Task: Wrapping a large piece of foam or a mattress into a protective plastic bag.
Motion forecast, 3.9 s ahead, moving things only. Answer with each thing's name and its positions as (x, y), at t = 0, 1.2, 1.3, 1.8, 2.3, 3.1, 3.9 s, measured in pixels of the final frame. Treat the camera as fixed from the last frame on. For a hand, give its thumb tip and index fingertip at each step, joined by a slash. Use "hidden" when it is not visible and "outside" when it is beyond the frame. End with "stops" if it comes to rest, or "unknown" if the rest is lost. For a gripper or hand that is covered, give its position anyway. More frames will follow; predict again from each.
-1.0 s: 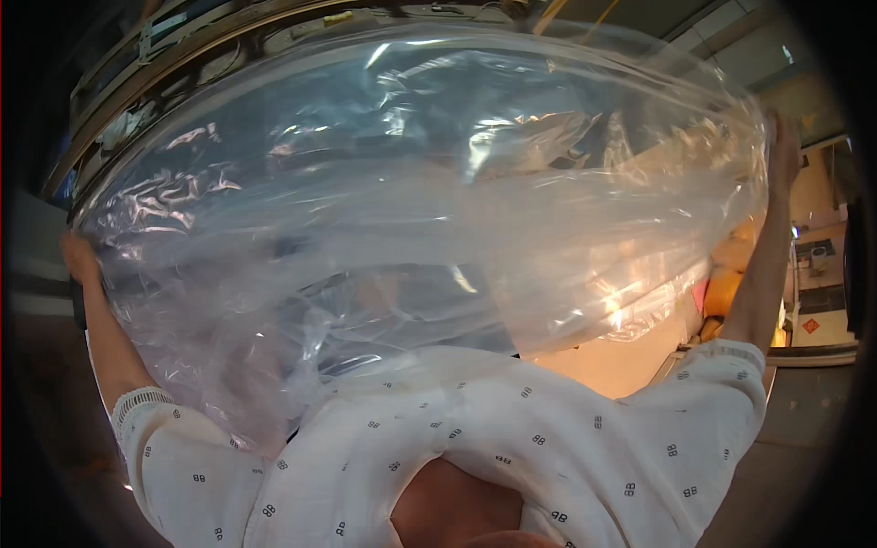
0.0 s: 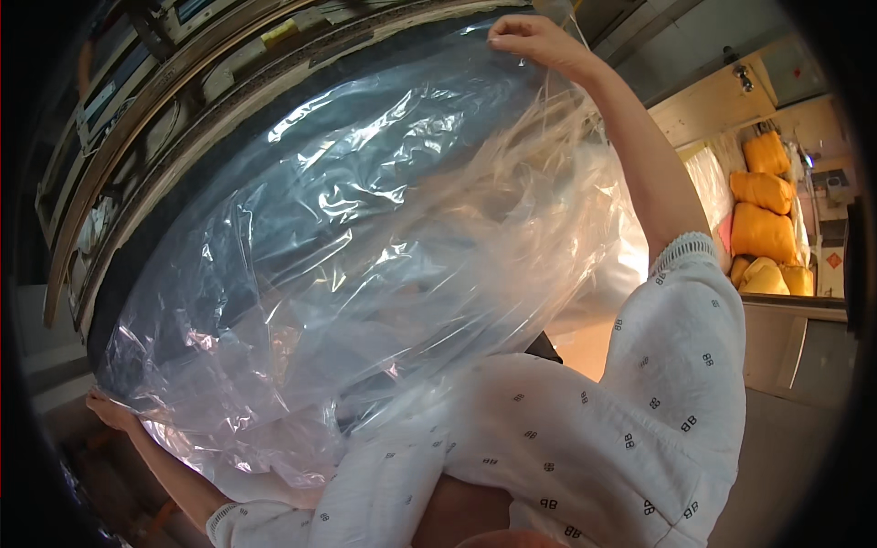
large clear plastic bag: (363, 267) (301, 302) (300, 299) (290, 284) (285, 293) (236, 339) (226, 368)
left hand: (93, 390)/(92, 393) (82, 363)/(86, 360) (88, 331)/(88, 330) (82, 296)/(83, 297) (85, 322)/(85, 320) (67, 382)/(74, 371) (88, 436)/(87, 429)
right hand: (496, 44)/(503, 52) outside outside outside outside (533, 17)/(537, 11) (504, 51)/(505, 42)

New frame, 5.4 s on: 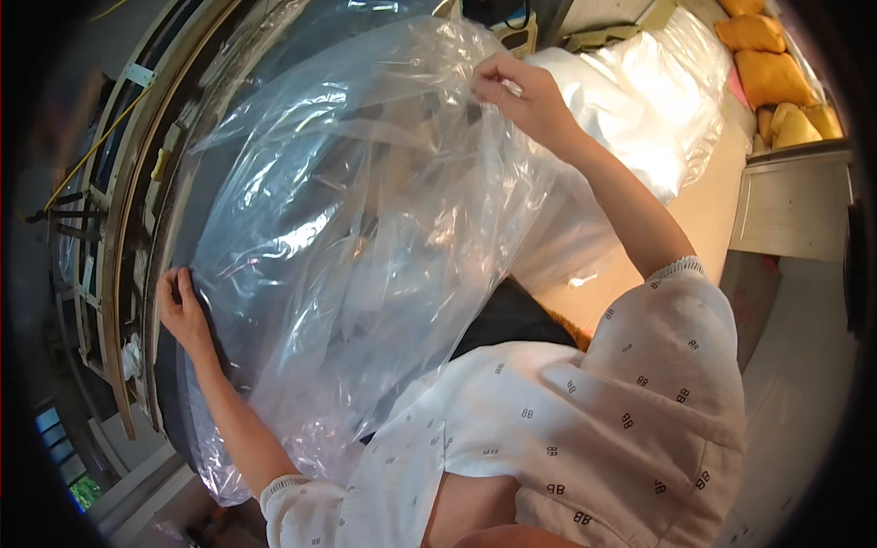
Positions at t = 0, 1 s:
large clear plastic bag: (356, 247) (330, 242)
left hand: (181, 274)/(180, 274) (214, 319)/(221, 319)
right hand: (480, 90)/(478, 78) outside

